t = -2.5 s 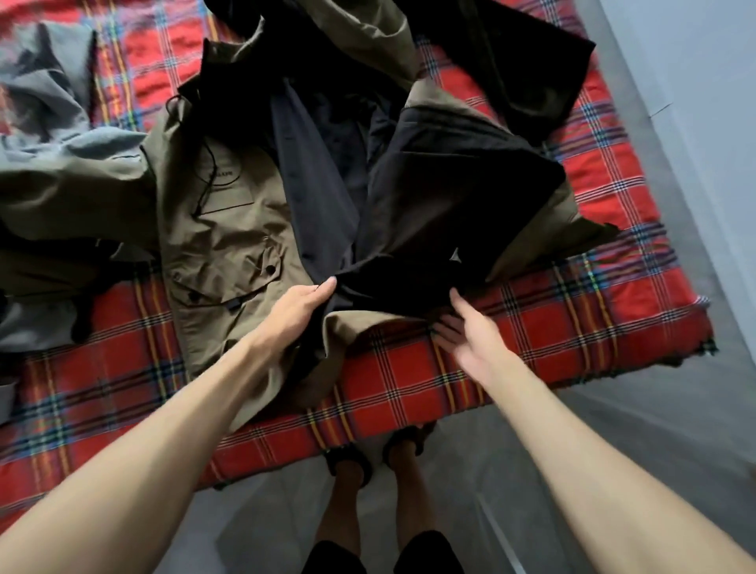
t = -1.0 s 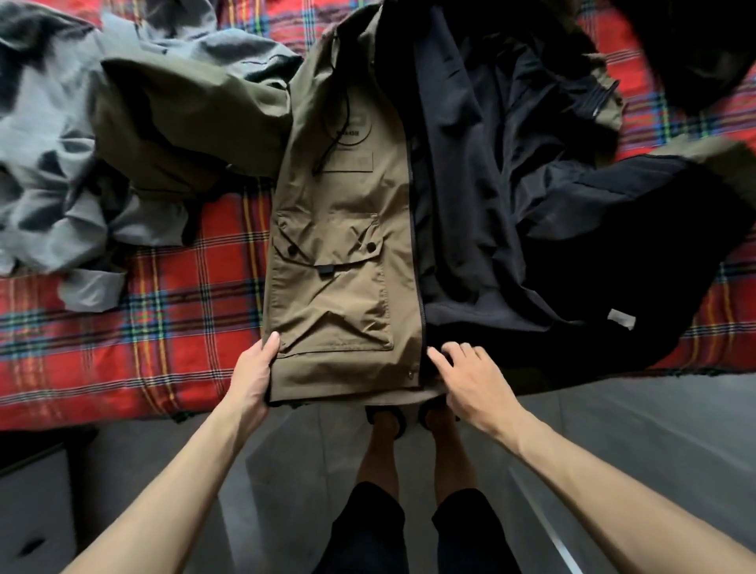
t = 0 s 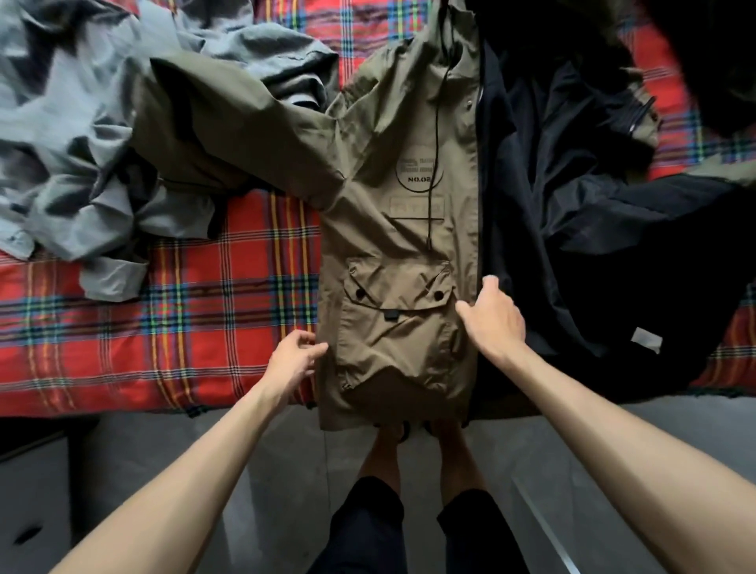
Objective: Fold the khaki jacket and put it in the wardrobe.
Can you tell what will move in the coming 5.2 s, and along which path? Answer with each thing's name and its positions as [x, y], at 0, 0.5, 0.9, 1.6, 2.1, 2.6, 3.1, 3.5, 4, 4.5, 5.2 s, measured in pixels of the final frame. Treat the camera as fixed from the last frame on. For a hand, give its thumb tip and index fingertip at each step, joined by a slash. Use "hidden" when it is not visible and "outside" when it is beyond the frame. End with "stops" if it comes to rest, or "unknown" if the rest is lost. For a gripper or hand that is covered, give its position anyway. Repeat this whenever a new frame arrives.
khaki hooded jacket: [484, 213] [473, 200] [479, 170] [480, 172] [471, 186] [474, 209] [476, 228] [483, 234] [496, 227] [593, 186] [500, 201]
left hand: [326, 338]/[319, 336] [275, 124]/[264, 155] [321, 62]/[283, 34] [346, 42]/[338, 64] [363, 197]/[357, 155] [336, 354]/[316, 357] [339, 398]/[342, 390] [325, 398]/[304, 374] [584, 264]/[559, 245] [698, 148]/[645, 175] [503, 186]/[531, 199]
right hand: [460, 297]/[482, 287] [449, 155]/[457, 118] [461, 52]/[486, 33] [489, 22]/[482, 34] [442, 200]/[441, 163] [462, 361]/[472, 349] [464, 402]/[470, 396] [477, 419]/[479, 424] [714, 267]/outside outside [624, 243]/[652, 237]

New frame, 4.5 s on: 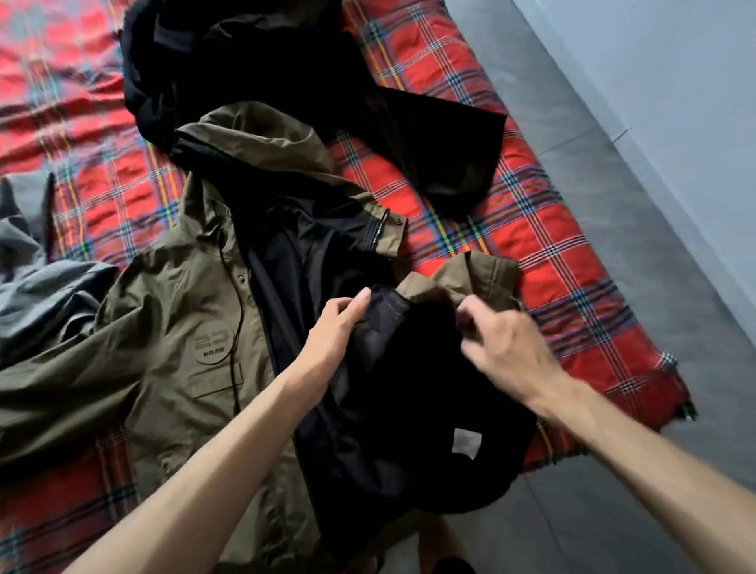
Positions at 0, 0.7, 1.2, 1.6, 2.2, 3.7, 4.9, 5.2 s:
khaki hooded jacket: [289, 349] [252, 366] [271, 359] [292, 363] [271, 388] [290, 417] [281, 354] [283, 342]
left hand: [366, 286]/[364, 303] [235, 362]/[270, 360] [297, 362]/[291, 351] [333, 434]/[332, 436] [332, 476]/[332, 487] [294, 539]/[304, 536] [336, 265]/[328, 233] [312, 248]/[317, 243]
right hand: [461, 341]/[461, 320] [394, 353]/[428, 332] [452, 295]/[460, 260] [424, 520]/[418, 450] [357, 563]/[367, 555] outside [339, 227]/[347, 230] [310, 164]/[343, 149]

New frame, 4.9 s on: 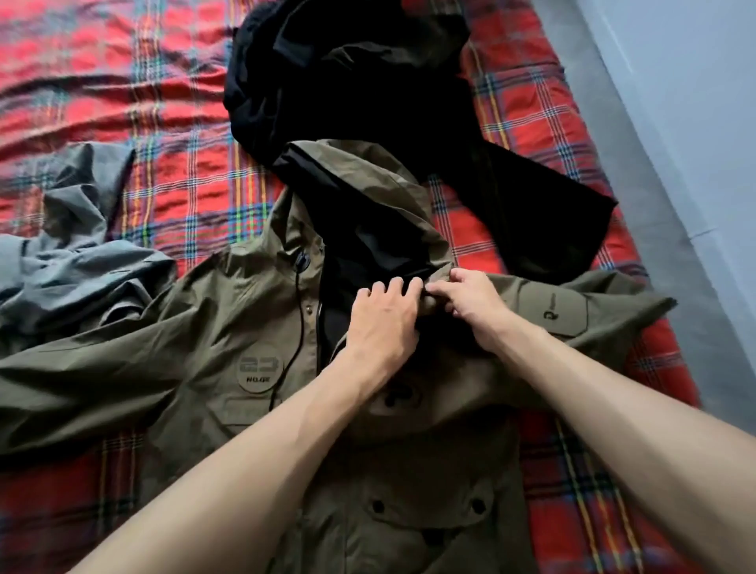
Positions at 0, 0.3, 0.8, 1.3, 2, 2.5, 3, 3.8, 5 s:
khaki hooded jacket: [331, 408] [335, 393] [334, 345] [340, 367] [340, 379] [329, 393] [330, 401] [332, 422] [341, 419]
left hand: [409, 322]/[409, 286] [388, 298]/[394, 294] [328, 223]/[338, 230] [315, 235]/[321, 247] [324, 250]/[319, 258] [313, 423]/[298, 404] outside outside [360, 460]/[349, 426]
right hand: [423, 283]/[432, 289] [405, 208]/[437, 197] [401, 66]/[401, 47] [422, 245]/[426, 252] [409, 284]/[401, 262] [422, 423]/[416, 388] outside outside [473, 480]/[454, 442]

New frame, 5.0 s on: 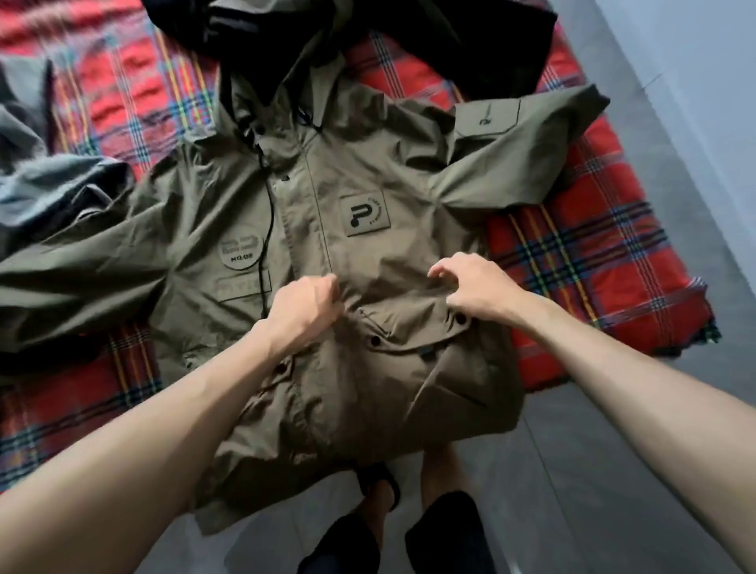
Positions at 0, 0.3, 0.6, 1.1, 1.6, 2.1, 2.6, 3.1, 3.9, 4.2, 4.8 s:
khaki hooded jacket: [325, 266] [325, 257] [327, 244] [329, 219] [298, 250] [287, 264] [297, 264] [301, 261] [304, 265] stops
left hand: [350, 298]/[335, 275] [391, 261]/[347, 191] [392, 260]/[346, 191] [365, 194]/[341, 182] [265, 241]/[256, 248] [266, 290]/[267, 279] [225, 349]/[210, 355] [198, 351]/[186, 361] [311, 278]/[289, 250] [311, 280]/[286, 250] [248, 338]/[222, 320]
right hand: [452, 291]/[431, 269] [491, 222]/[491, 215] [518, 179]/[518, 180] [539, 160]/[547, 145] [363, 260]/[372, 266] [333, 291]/[328, 284] [374, 257]/[374, 257] [429, 218]/[421, 228] [369, 178]/[366, 147] [387, 143]/[400, 105] [365, 252]/[360, 220]

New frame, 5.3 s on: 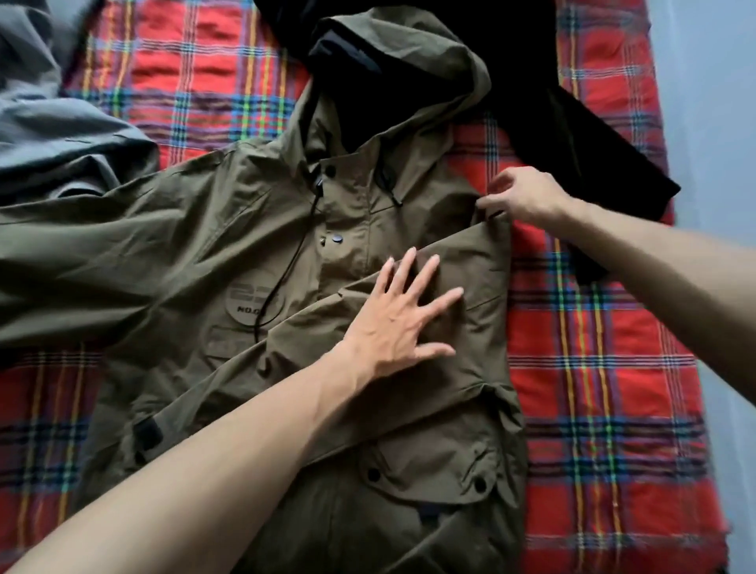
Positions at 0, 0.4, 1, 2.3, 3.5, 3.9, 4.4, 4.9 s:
khaki hooded jacket: [319, 343] [323, 339] [324, 339] [325, 345] [309, 347] [279, 333] [242, 321] [280, 315]
left hand: [446, 344]/[449, 284] [447, 351]/[452, 288] [446, 347]/[433, 280] [298, 394]/[274, 353] outside outside outside outside
right hand: [476, 203]/[488, 201] [496, 216]/[492, 204] [476, 297]/[495, 255] [441, 314]/[458, 269] [157, 316]/[184, 263] [139, 306]/[190, 249] [141, 308]/[196, 251] [137, 311]/[197, 252]

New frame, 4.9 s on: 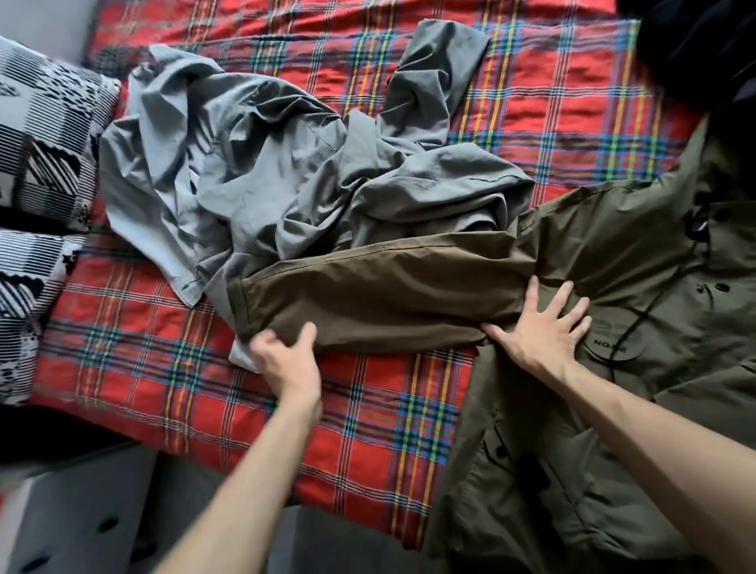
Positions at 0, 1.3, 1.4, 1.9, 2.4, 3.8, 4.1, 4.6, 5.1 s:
khaki hooded jacket: [650, 361] [747, 426] [745, 427] [754, 430] [737, 410] [705, 379] [711, 382] [698, 391] [697, 388]
left hand: [313, 324]/[296, 338] [618, 442]/[584, 415] [606, 424]/[565, 396] [542, 364]/[519, 344] [517, 391]/[517, 351] [587, 295]/[572, 248] [592, 256]/[568, 209] [597, 335]/[595, 283] [599, 253]/[570, 205]
right hand: [483, 326]/[537, 281] outside outside outside outside [728, 442]/[747, 449] outside [701, 481]/[731, 446] [645, 404]/[671, 362]

